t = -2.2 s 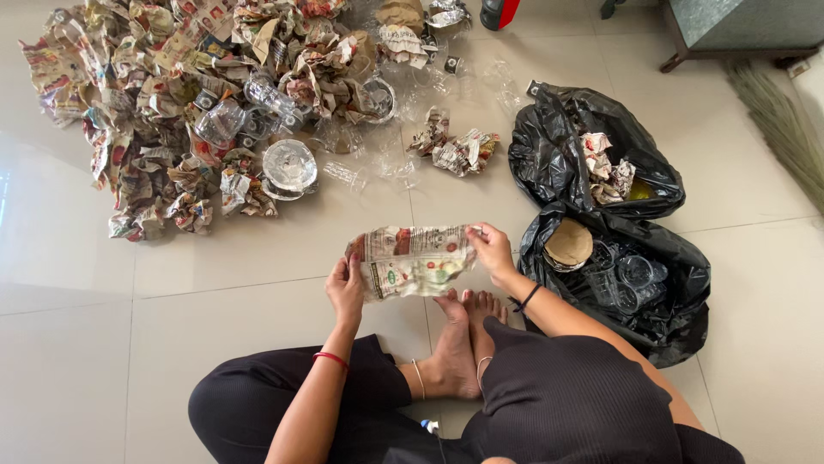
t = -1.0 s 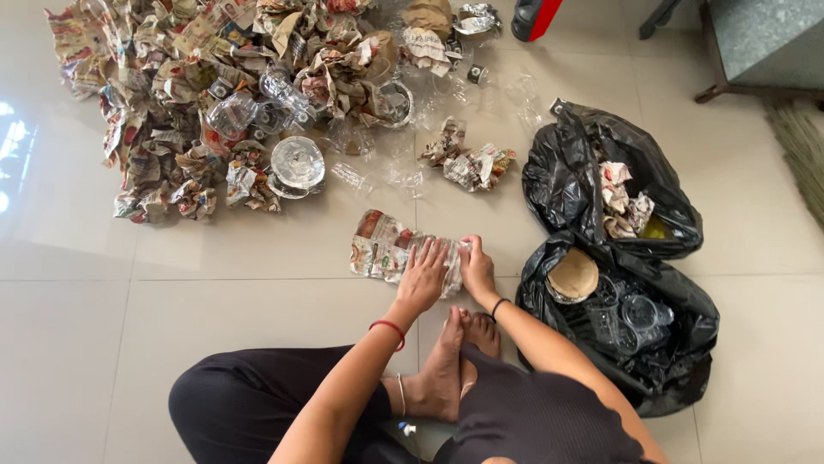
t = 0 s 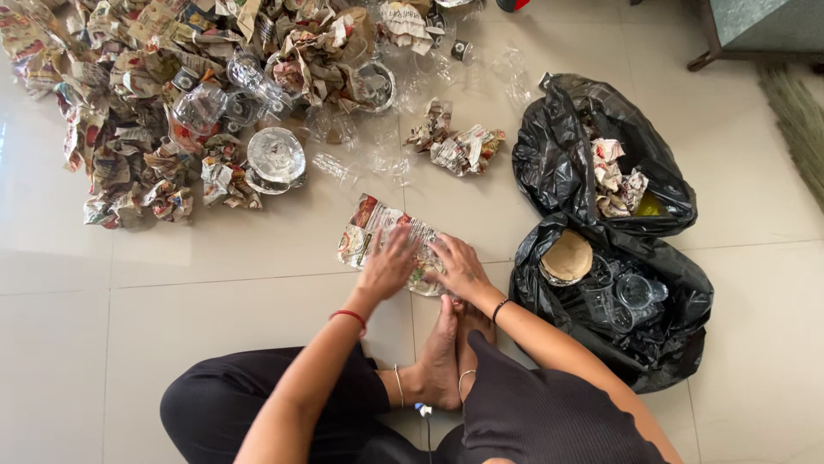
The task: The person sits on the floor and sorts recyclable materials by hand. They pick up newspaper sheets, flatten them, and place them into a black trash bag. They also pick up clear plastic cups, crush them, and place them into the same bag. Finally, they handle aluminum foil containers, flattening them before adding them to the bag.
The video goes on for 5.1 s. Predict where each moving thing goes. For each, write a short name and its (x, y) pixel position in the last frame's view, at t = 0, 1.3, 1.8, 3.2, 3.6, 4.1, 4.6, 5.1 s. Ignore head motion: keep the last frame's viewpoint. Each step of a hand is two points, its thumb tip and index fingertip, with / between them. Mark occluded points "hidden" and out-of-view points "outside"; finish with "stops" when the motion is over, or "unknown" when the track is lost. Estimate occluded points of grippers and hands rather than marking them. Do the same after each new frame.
newspaper sheet with green and red print: (399, 245) (403, 240) (400, 240) (398, 242) (389, 250) (420, 251) (496, 233) (579, 214)
left hand: (421, 264)/(418, 233) (399, 284)/(381, 242) (410, 288)/(371, 248) (378, 272)/(367, 257) (377, 252)/(394, 240) (414, 246)/(429, 237) (406, 224)/(414, 203) (478, 229)/(464, 190)
right hand: (425, 275)/(431, 243) (433, 250)/(425, 241) (421, 250)/(400, 242) (426, 237)/(429, 227) (401, 277)/(400, 260) (421, 267)/(413, 244) (433, 249)/(417, 229) (483, 222)/(466, 235)

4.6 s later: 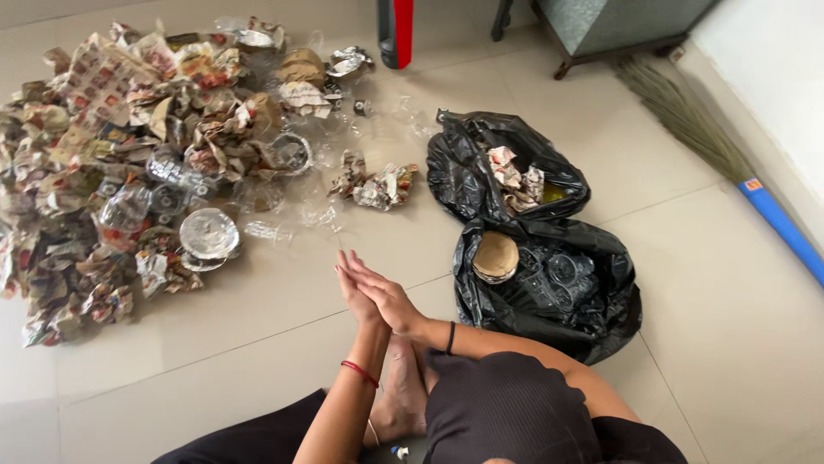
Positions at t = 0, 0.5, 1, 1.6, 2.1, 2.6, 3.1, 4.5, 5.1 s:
newspaper sheet with green and red print: (430, 259) (496, 224) (563, 189) (549, 187) (542, 191) stops
newspaper sheet with yellow, red and purple ads: (384, 187) (384, 187) (384, 187) (384, 187) (401, 224) (365, 246) (360, 280) (370, 304) (372, 307)
left hand: (338, 270)/(345, 249) (394, 257)/(373, 226) (367, 230)/(363, 218) (419, 217)/(405, 201) (385, 250)/(381, 233) (335, 293)/(317, 274) (311, 289)/(316, 287) (387, 356)/(349, 304) (391, 380)/(349, 317)
right hand: (363, 286)/(348, 271) (405, 251)/(395, 266) (570, 175)/(559, 199) (540, 175)/(545, 173) (418, 228)/(417, 216) (375, 245)/(376, 245) (368, 253)/(372, 249) (371, 301)/(354, 263) (371, 295)/(355, 262)

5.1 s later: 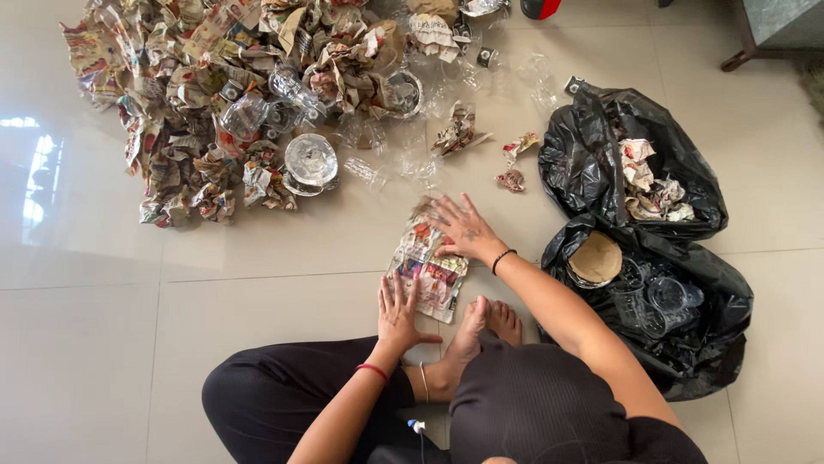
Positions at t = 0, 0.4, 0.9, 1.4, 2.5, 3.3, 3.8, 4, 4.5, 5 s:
newspaper sheet with yellow, red and purple ads: (430, 264) (423, 256) (427, 262) (430, 256) (432, 251) (430, 253) (429, 251) (427, 251) (423, 249) (409, 263)
left hand: (442, 343)/(413, 272) (417, 273)/(419, 258) (416, 301)/(410, 229) (449, 265)/(438, 232) (458, 307)/(453, 277) (453, 328)/(461, 303) (447, 331)/(456, 304) (445, 326)/(454, 293) (428, 331)/(452, 311) (416, 280)/(399, 263)
right hand: (436, 255)/(427, 217) (435, 269)/(432, 246) (456, 286)/(443, 222) (464, 283)/(442, 217) (430, 255)/(420, 235) (414, 245)/(399, 226) (413, 244)/(399, 224) (412, 243)/(398, 223) (421, 231)/(398, 219) (422, 256)/(416, 248)

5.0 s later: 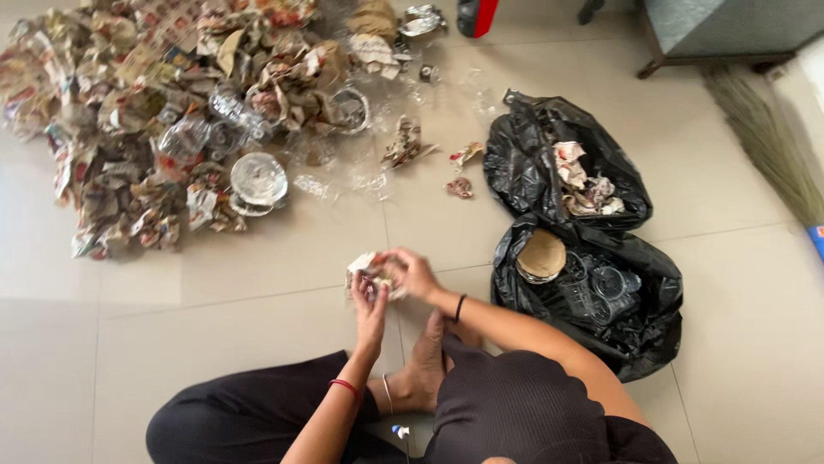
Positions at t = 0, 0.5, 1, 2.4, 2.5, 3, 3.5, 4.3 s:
newspaper sheet with yellow, red and purple ads: (376, 275) (412, 269) (452, 246) (577, 182) (571, 186) hidden hidden hidden
long newspaper sheet with pink photo: (403, 143) (403, 143) (403, 143) (403, 143) (403, 143) (403, 143) (431, 138) (400, 253)
left hand: (382, 289)/(365, 274) (387, 253)/(405, 255) (432, 233)/(414, 212) (582, 205)/(574, 193) (564, 208)/(553, 199) (536, 197)/(548, 188) (422, 156)/(419, 134) (388, 280)/(362, 242)
right hand: (387, 265)/(381, 257) (421, 250)/(422, 235) (454, 238)/(442, 246) (576, 188)/(583, 176) (571, 189)/(578, 174) (624, 172)/(632, 160) (572, 164)/(569, 155) (409, 229)/(411, 224)

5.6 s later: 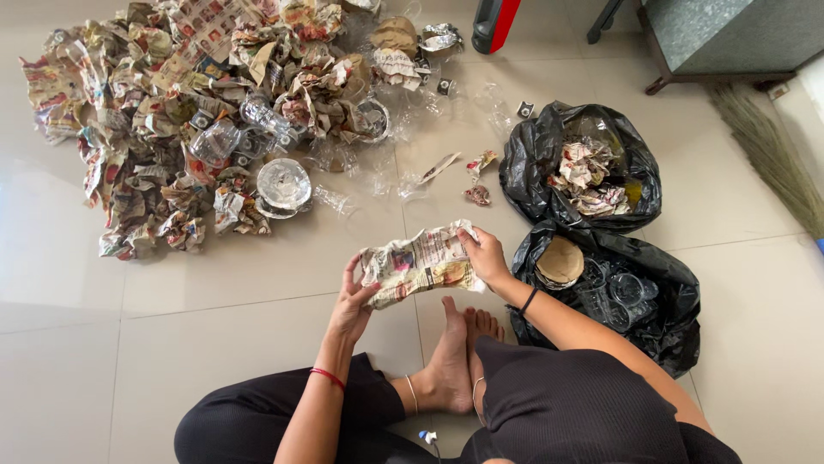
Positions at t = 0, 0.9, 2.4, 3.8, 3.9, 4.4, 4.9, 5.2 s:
left hand: (376, 288)/(361, 255) (393, 292)/(359, 259) (440, 308)/(408, 276) (428, 335)/(387, 288) (421, 316)/(390, 282) (428, 321)/(419, 287) (416, 345)/(416, 315) (413, 352)/(412, 322)
right hand: (458, 231)/(459, 234) (466, 218)/(462, 207) (420, 285)/(406, 279) (428, 240)/(420, 216) (436, 244)/(421, 225) (445, 265)/(430, 259) stops

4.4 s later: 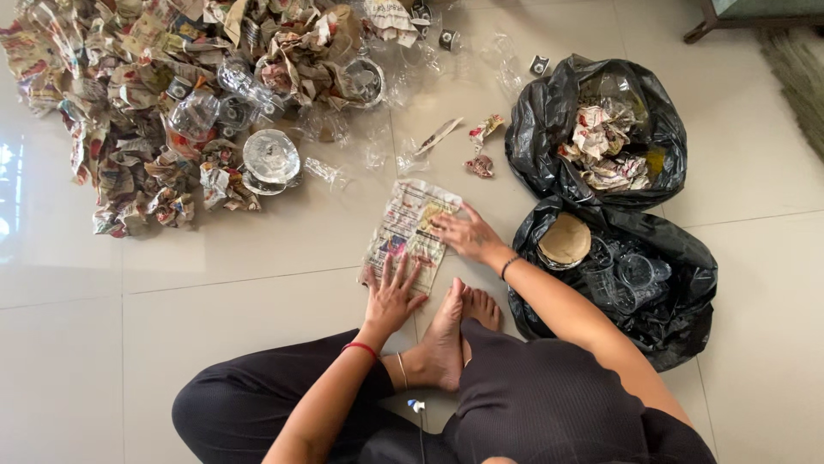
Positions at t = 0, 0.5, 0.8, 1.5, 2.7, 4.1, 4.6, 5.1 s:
long newspaper sheet with pink photo: (412, 237) (409, 241) (407, 241) (400, 254) (512, 211) hidden hidden hidden
clear plastic cup: (412, 161) (412, 161) (412, 161) (412, 161) (412, 161) (423, 228) (397, 250) (405, 256)
left hand: (426, 297)/(418, 263) (413, 322)/(414, 291) (410, 328)/(410, 298) (388, 280)/(373, 269) (468, 229)/(452, 205) (414, 235)/(411, 224) (368, 241)/(391, 230) (385, 233)/(396, 232)
right hand: (446, 239)/(431, 232) (445, 237)/(430, 227) (443, 235)/(430, 227) (418, 255)/(409, 247) (521, 184)/(513, 216) (435, 246)/(417, 231) (408, 265)/(403, 245) (415, 276)/(412, 267)

